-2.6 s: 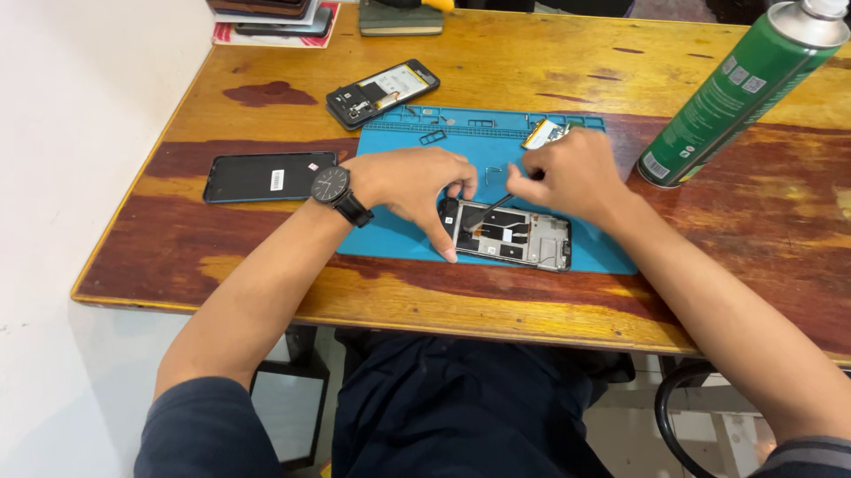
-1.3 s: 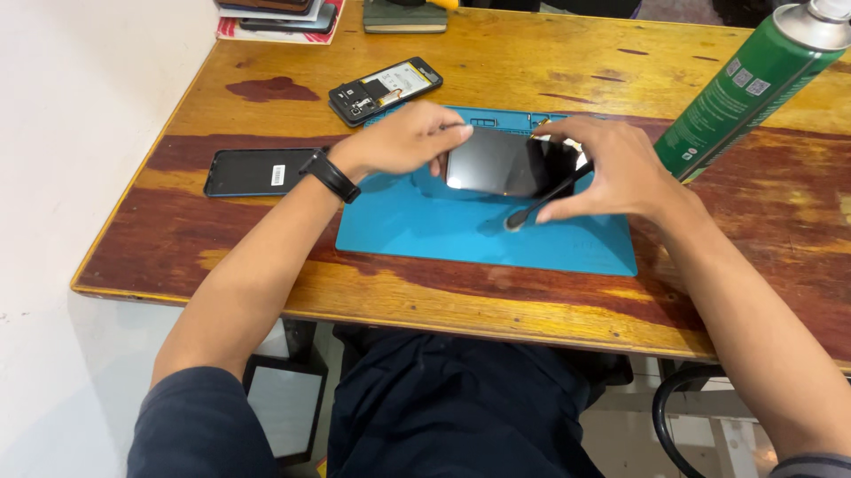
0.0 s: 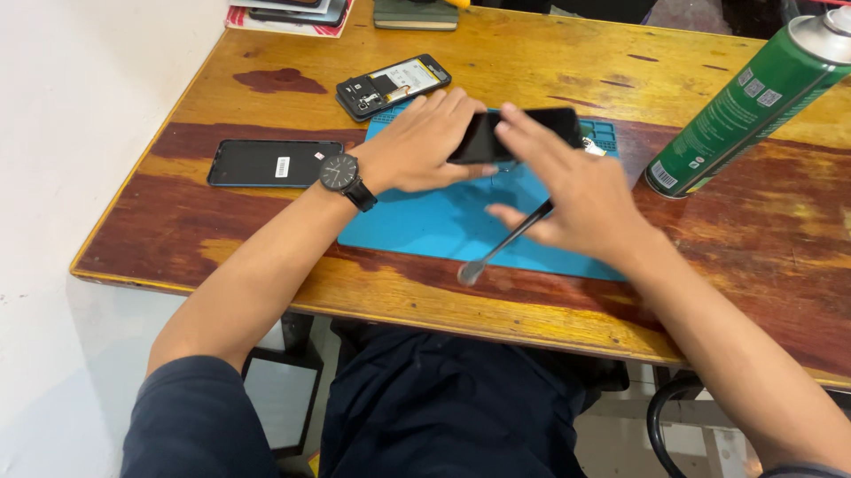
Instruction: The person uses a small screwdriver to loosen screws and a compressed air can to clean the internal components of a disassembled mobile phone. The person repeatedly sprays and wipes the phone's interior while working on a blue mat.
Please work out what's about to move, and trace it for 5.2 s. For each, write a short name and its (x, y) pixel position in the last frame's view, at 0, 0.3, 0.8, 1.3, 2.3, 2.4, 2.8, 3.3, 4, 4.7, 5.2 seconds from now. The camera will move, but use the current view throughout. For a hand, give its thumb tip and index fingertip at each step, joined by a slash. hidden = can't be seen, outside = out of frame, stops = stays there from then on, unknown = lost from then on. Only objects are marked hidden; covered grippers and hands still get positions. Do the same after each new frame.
disassembled phone with exposed metal frame: (513, 135) (518, 80) (463, 43) (442, 36) (469, 46) (472, 50) (472, 57) (483, 70) (500, 155) (513, 161) (507, 164)
black cleaning brush: (516, 235) (580, 180) (541, 171) (486, 192) (539, 185) (541, 211) (531, 203) (497, 243) (588, 154) (577, 113) (567, 125)
left hand: (488, 174)/(479, 112) (489, 113)/(497, 129) (419, 38)/(491, 61) (404, 34)/(470, 44) (427, 35)/(490, 46) (428, 34)/(495, 51) (418, 36)/(492, 63) (421, 36)/(495, 75) (479, 110)/(503, 171) (481, 110)/(467, 138) (455, 203)/(466, 140)
right hand: (495, 211)/(504, 127) (554, 143)/(588, 77) (539, 190)/(566, 160) (507, 206)/(496, 196) (563, 201)/(545, 189) (571, 224)/(550, 214) (552, 220)/(529, 204) (518, 254)/(498, 242) (561, 163)/(586, 159) (556, 169)/(599, 157) (560, 149)/(589, 145)

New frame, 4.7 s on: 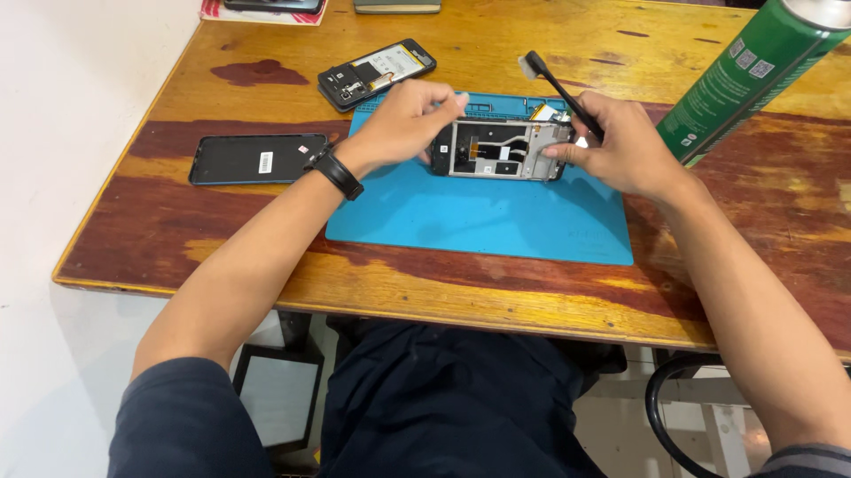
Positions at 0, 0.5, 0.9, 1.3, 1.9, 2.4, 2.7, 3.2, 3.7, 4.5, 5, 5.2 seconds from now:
disassembled phone with exposed metal frame: (503, 149) (496, 153) (496, 154) (496, 159) (496, 182) (496, 199) (495, 205) (501, 215) (500, 215) (503, 209) stops
black cleaning brush: (566, 97) (557, 110) (513, 139) (500, 144) (516, 166) (504, 186) (491, 184) (518, 173) (501, 189) (497, 193) (520, 170) (504, 177)
left hand: (467, 97)/(455, 127) (445, 194)/(454, 129) (445, 193)/(459, 130) (445, 193)/(460, 133) (436, 209)/(457, 156) (439, 232)/(454, 173) (437, 231)/(463, 180) (435, 233)/(472, 181) stops
right hand: (547, 156)/(591, 141) (550, 135)/(580, 129) (516, 143)/(538, 139) (511, 140)/(530, 141) (524, 173)/(553, 181) (512, 186)/(563, 186) (507, 175)/(550, 185) (532, 157)/(547, 163) (522, 157)/(533, 161) (518, 165)/(527, 169) (532, 155)/(545, 167) (524, 146)/(539, 153)

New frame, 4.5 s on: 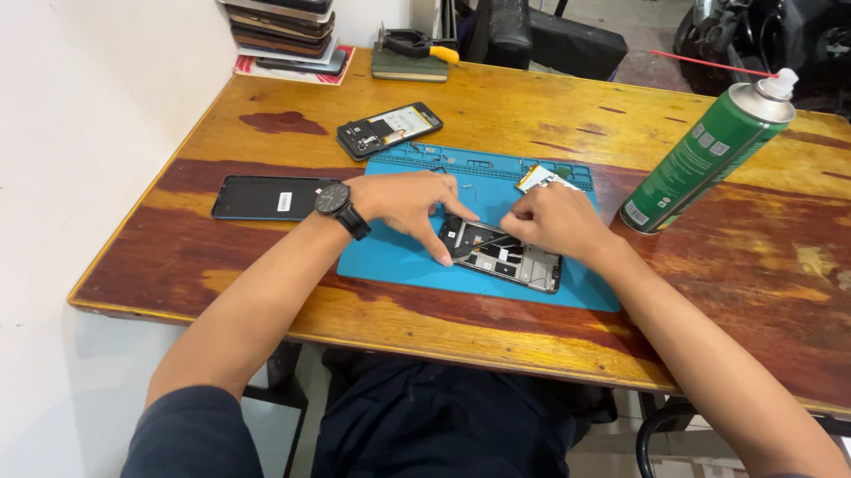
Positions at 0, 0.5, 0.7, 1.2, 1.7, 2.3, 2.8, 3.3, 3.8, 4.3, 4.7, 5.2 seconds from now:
disassembled phone with exposed metal frame: (501, 255) (502, 255) (501, 255) (501, 254) (500, 254) (500, 253) (499, 252) (493, 246) (493, 243) (491, 244) stops
black cleaning brush: (495, 240) (515, 220) (500, 226) (516, 219) (510, 224) (512, 220) (529, 223) (587, 183) (658, 133) (748, 70) (643, 101) (644, 108)
green spray can with red straw: (705, 158) (705, 158) (705, 158) (705, 158) (705, 158) (705, 158) (705, 158) (705, 158) (692, 151) (651, 161) (611, 177) (595, 176)
left hand: (441, 271)/(473, 224) (443, 271)/(473, 224) (441, 272)/(474, 224) (444, 270)/(473, 223) (443, 270)/(464, 219) (443, 270)/(462, 219) (443, 270)/(457, 220) (441, 268)/(444, 218) (441, 268)/(443, 216) (441, 270)/(440, 220) (442, 269)/(442, 219) (507, 245)/(509, 157)
right hand: (514, 216)/(521, 219) (526, 208)/(538, 218) (519, 199)/(532, 206) (527, 206)/(534, 210) (524, 207)/(531, 210) (525, 204)/(534, 208) (543, 197)/(573, 204) (792, 90)/(786, 97) (791, 87)/(750, 87) (694, 111)/(690, 115) (601, 142)/(628, 135) (589, 141)/(622, 151)

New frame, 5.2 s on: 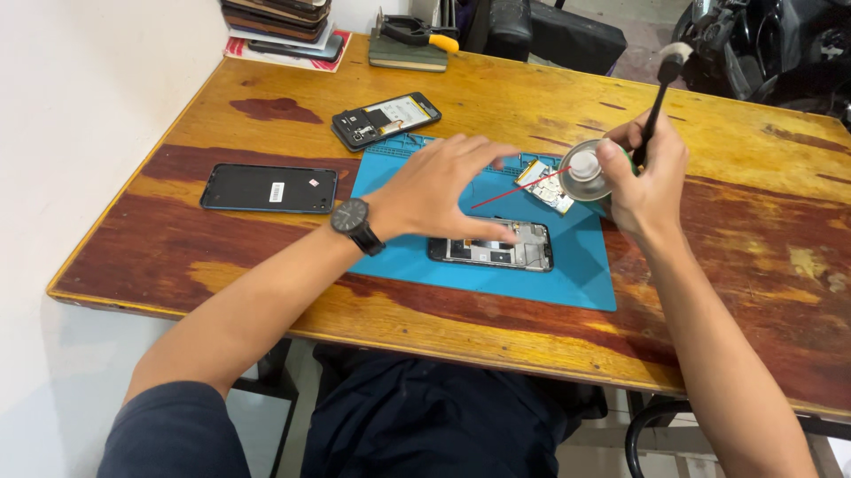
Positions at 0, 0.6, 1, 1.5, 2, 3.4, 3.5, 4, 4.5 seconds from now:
black cleaning brush: (656, 109) (557, 158) (540, 176) (565, 169) (592, 157) (609, 156) (601, 160) (734, 106) hidden
green spray can with red straw: (605, 175) (583, 200) (584, 198) (584, 201) (599, 195) (613, 198) (605, 198) (674, 183) (725, 159)
left hand: (513, 243)/(517, 152) (520, 219)/(536, 179) (520, 227)/(521, 179) (464, 171)/(445, 182) (465, 176)/(448, 184) (477, 190)/(454, 195) stops
right hand: (599, 139)/(629, 151) (513, 200)/(563, 164) (518, 205)/(533, 181) (542, 199)/(563, 187) (571, 192)/(580, 180) (587, 191)/(595, 182) (578, 195)/(587, 187) (702, 119)/(677, 139) (843, 112)/(773, 100)

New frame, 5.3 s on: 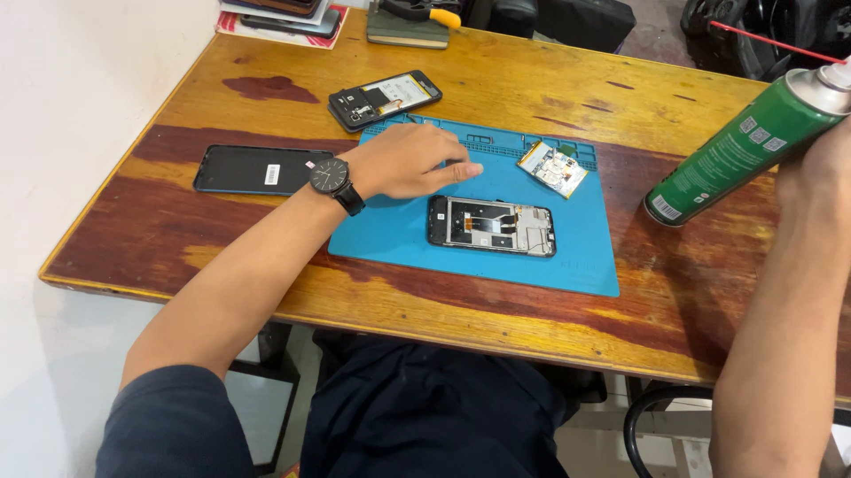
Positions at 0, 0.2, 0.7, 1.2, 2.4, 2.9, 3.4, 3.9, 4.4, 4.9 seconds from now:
disassembled phone with exposed metal frame: (492, 226) (492, 226) (481, 229) (518, 242) (506, 249) (503, 247) (504, 250) (505, 245) (505, 245) (504, 238)
black cleaning brush: hidden hidden hidden (503, 211) (521, 206) (495, 211) (515, 205) (490, 219) (516, 202) (499, 209)
left hand: (475, 172)/(453, 176) (477, 178)/(453, 175) (425, 250)/(437, 199) (461, 259)/(487, 207) (449, 261)/(469, 212) (448, 261)/(469, 211) (450, 261)/(467, 210) (448, 260)/(465, 209) (449, 261)/(463, 211) (457, 259)/(454, 201)
right hand: (841, 82)/(810, 94) (838, 79)/(808, 96) (588, 172)/(605, 173) (527, 181)/(550, 192) (532, 185)/(548, 188) (525, 181)/(535, 181) (527, 181)/(539, 177) (520, 186)/(532, 191) (530, 179)/(541, 184) (527, 173)/(544, 184)

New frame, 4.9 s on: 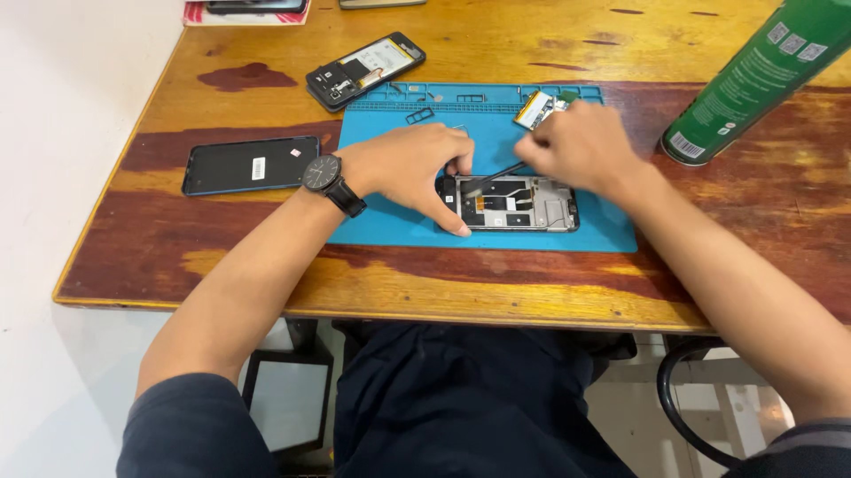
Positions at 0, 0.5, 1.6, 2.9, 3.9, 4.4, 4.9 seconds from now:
left hand: (461, 233)/(452, 172) (458, 235)/(448, 175) (448, 238)/(452, 181) (442, 236)/(454, 180) (446, 239)/(452, 182) (446, 236)/(455, 181) (462, 223)/(451, 166)
right hand: (529, 129)/(550, 138) (523, 140)/(547, 149) (518, 136)/(540, 142) (517, 136)/(532, 143) (525, 138)/(539, 147) (507, 142)/(532, 150) (522, 136)/(545, 142)

